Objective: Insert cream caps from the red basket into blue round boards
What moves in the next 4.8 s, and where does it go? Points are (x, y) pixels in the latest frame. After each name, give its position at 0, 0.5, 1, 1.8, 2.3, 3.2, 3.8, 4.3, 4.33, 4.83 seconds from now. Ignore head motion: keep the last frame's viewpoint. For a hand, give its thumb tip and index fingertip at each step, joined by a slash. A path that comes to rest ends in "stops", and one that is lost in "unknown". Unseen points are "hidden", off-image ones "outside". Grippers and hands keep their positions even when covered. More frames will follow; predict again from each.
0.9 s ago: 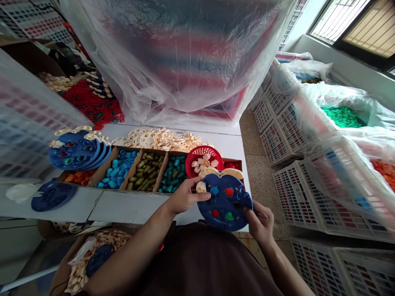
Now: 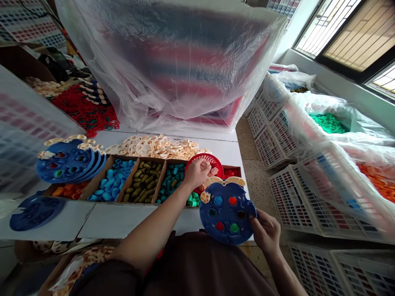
blue round board with colored inserts: (227, 212) hidden hidden (228, 205) (233, 216) (254, 226) (252, 228) (240, 231) (240, 230) (235, 226)
cream cap: (206, 197) hidden hidden hidden hidden (234, 223) (221, 224) (211, 224) (210, 223) hidden
cream cap: hidden hidden hidden hidden hidden hidden (255, 213) (246, 203) (245, 201) (241, 202)
left hand: (213, 165)/(211, 168) (204, 169)/(205, 171) (189, 179)/(198, 185) (213, 189)/(216, 186) (220, 191)/(220, 205) (201, 228)/(196, 223) (260, 216)/(267, 206) (259, 209)/(258, 206) (258, 209)/(258, 203) (236, 222)/(226, 202)

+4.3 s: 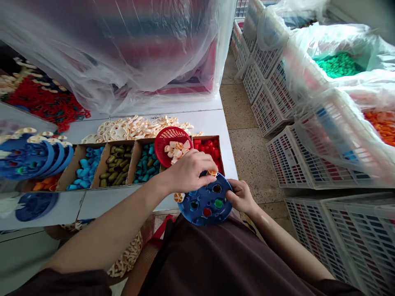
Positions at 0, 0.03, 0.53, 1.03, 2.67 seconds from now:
blue round board with colored inserts: (207, 200) (206, 199) (199, 197) (56, 186) (2, 165)
cream cap: (179, 197) (178, 197) hidden hidden outside
cream cap: (213, 173) (212, 171) (208, 173) (72, 159) (29, 145)
left hand: (216, 178)/(218, 175) (215, 178)/(218, 172) (183, 196)/(183, 176) outside/(17, 181) (33, 193)/(29, 185)
right hand: (227, 194)/(221, 193) (227, 195)/(220, 193) (216, 190)/(214, 193) (145, 203)/(155, 202) (102, 195)/(115, 204)

